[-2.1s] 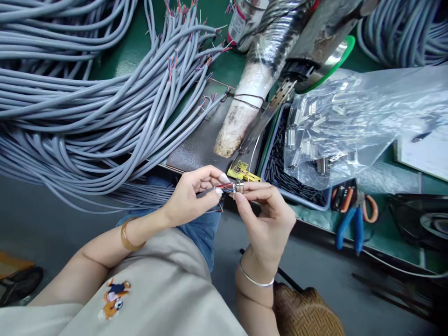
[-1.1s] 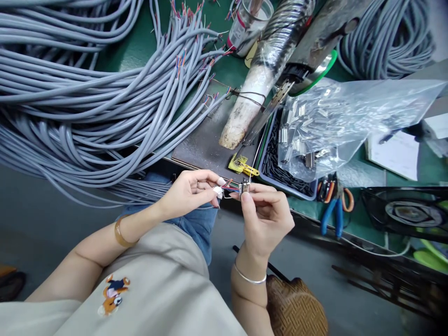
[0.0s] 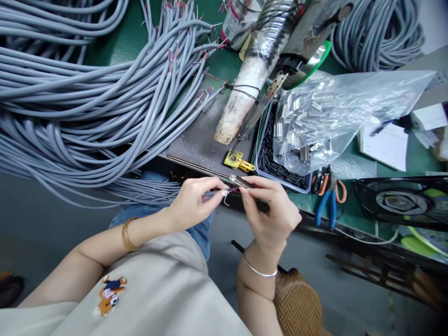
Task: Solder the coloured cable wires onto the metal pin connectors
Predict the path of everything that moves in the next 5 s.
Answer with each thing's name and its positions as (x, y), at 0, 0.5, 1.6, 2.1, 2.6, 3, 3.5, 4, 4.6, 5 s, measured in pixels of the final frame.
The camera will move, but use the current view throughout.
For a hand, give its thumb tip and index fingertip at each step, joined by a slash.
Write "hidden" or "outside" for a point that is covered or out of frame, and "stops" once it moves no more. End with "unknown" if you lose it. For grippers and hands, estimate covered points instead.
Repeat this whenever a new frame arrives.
metal pin connector: (239, 182) (236, 181) (232, 177) (222, 179) (225, 184) (225, 183) (229, 175) (225, 184) stops
grey cable with coloured wires: (210, 193) (212, 195) (210, 185) (204, 182) (207, 182) (208, 182) (207, 182) (207, 188) (214, 188) (216, 200)
thin silver solder wire: (251, 159) (255, 158) (244, 156) (256, 168) (256, 162) (251, 158) (252, 163) (248, 172) (253, 161) (248, 159)
left hand: (227, 193)/(227, 196) (232, 199)/(227, 192) (228, 186)/(222, 184) (224, 185)/(219, 179) (229, 184)/(221, 184) (231, 183)/(220, 180) (229, 183)/(221, 178) (215, 189)/(211, 188) (230, 190)/(221, 188) (221, 200)/(227, 209)
right hand: (239, 190)/(242, 195) (240, 179)/(245, 186) (238, 174)/(241, 182) (248, 192)/(245, 181) (237, 183)/(235, 170) (228, 177)/(224, 178) (226, 182)/(225, 180) (208, 201)/(204, 197) (235, 186)/(232, 172) (230, 183)/(223, 174)

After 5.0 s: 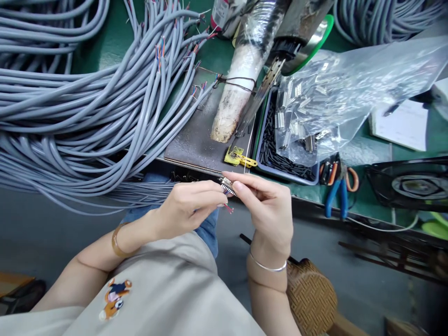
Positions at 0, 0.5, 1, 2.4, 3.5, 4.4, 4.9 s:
metal pin connector: (228, 187) (221, 167) (222, 160) (233, 153) (229, 153) (226, 166) (228, 155)
grey cable with coloured wires: (217, 202) (207, 173) (209, 167) (210, 162) (209, 164) (207, 174) (207, 163)
thin silver solder wire: (247, 157) (266, 161) (249, 143) (249, 137) (249, 136) (270, 161) (252, 140)
left hand: (221, 202)/(229, 211) (221, 174)/(209, 173) (222, 169)/(212, 168) (228, 160)/(221, 158) (226, 162)/(220, 161) (224, 178)/(216, 173) (224, 163)/(217, 160)
right hand: (230, 183)/(223, 174) (295, 190)/(311, 178) (229, 175)/(232, 177) (235, 163)/(239, 165) (233, 167)/(237, 170) (280, 182)/(289, 176) (233, 169)/(235, 172)

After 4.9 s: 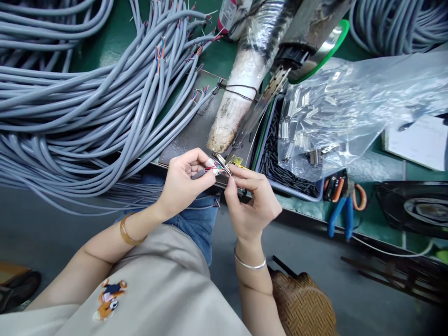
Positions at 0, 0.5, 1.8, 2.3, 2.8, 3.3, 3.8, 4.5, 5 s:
metal pin connector: (223, 165) (225, 162) (225, 162) (222, 163) (231, 195) (218, 203) (208, 180) (216, 171) (223, 164)
grey cable with coloured wires: (201, 173) (200, 169) (200, 170) (199, 172) (210, 197) (208, 212) (196, 187) (202, 179) (206, 171)
thin silver solder wire: (250, 151) (248, 145) (245, 147) (243, 149) (246, 167) (237, 169) (261, 169) (244, 157) (247, 150)
left hand: (218, 173)/(211, 170) (221, 169)/(213, 167) (218, 169)/(214, 169) (218, 172)/(215, 172) (228, 198)/(215, 192) (209, 216)/(215, 228) (212, 190)/(201, 186) (217, 182)/(204, 177) (219, 172)/(210, 169)
right hand: (228, 180)/(230, 184) (228, 175)/(230, 179) (228, 174)/(230, 176) (224, 178)/(225, 179) (224, 200)/(229, 205) (219, 196)/(227, 203) (264, 201)/(277, 193) (223, 188)/(224, 193) (228, 180)/(229, 185)

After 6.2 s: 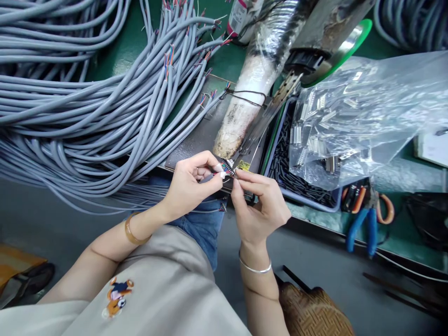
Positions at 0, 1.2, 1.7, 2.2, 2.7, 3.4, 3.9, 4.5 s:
metal pin connector: (230, 168) (224, 190) (226, 198) (235, 210) (222, 182) (228, 185) (228, 187) (226, 191)
grey cable with coloured wires: (208, 177) (201, 197) (200, 205) (209, 217) (205, 194) (207, 196) (203, 207) (202, 206)
thin silver solder wire: (255, 154) (256, 189) (260, 186) (265, 182) (271, 178) (259, 174) (256, 170) (260, 179)
small black sleeve tube: hidden hidden hidden (289, 173) (256, 208) (231, 200) (240, 202) (228, 204)
left hand: (226, 178)/(218, 177) (214, 201)/(217, 193) (210, 211)/(218, 207) (223, 220)/(232, 226) (216, 198)/(216, 188) (219, 202)/(216, 191) (221, 210)/(226, 207) (222, 212)/(214, 208)
right hand: (234, 181)/(235, 185) (219, 210)/(219, 204) (271, 195)/(270, 195) (278, 170)/(289, 181) (262, 206)/(261, 203) (237, 200)/(233, 202) (246, 197)/(253, 182) (232, 204)/(230, 198)

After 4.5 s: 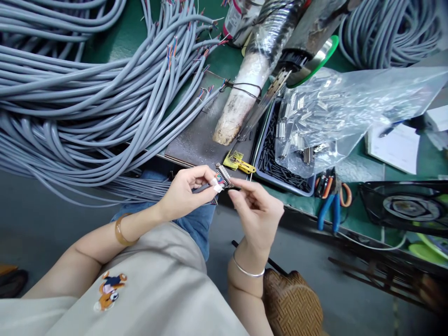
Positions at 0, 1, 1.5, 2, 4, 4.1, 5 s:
metal pin connector: (225, 175) (224, 156) (227, 153) (232, 152) hidden hidden hidden
grey cable with coloured wires: (202, 189) (209, 169) (210, 162) (212, 159) hidden hidden hidden
thin silver solder wire: (254, 163) (251, 147) (253, 147) (252, 139) hidden (256, 170) (254, 161)
left hand: (222, 193)/(215, 190) (224, 171)/(213, 170) (227, 162)/(215, 161) (229, 160)/(217, 160) (204, 229)/(220, 216) (188, 178)/(197, 173) (218, 212)/(225, 186)
right hand: (230, 187)/(227, 183) (232, 175)/(232, 178) (233, 169)/(235, 170) (234, 164)/(235, 163) unknown

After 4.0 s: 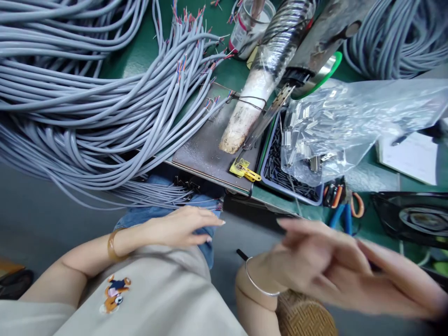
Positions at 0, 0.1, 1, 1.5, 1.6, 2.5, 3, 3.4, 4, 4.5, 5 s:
grey cable with coloured wires: hidden hidden (223, 196) (217, 190) (217, 191) (220, 192) (219, 193) (218, 190) (219, 192) (217, 188) (214, 193)
thin silver solder wire: hidden (262, 179) (260, 170) (259, 165) (257, 164) (252, 159) stops
left hand: (210, 236)/(225, 223) (194, 184)/(203, 180) (226, 220)/(234, 195) (226, 195)/(224, 189) (229, 197)/(229, 189) (235, 196)/(229, 193) (234, 198)/(225, 196) (233, 193)/(224, 189) (241, 198)/(227, 191) (234, 191)/(227, 188) (232, 196)/(227, 192)

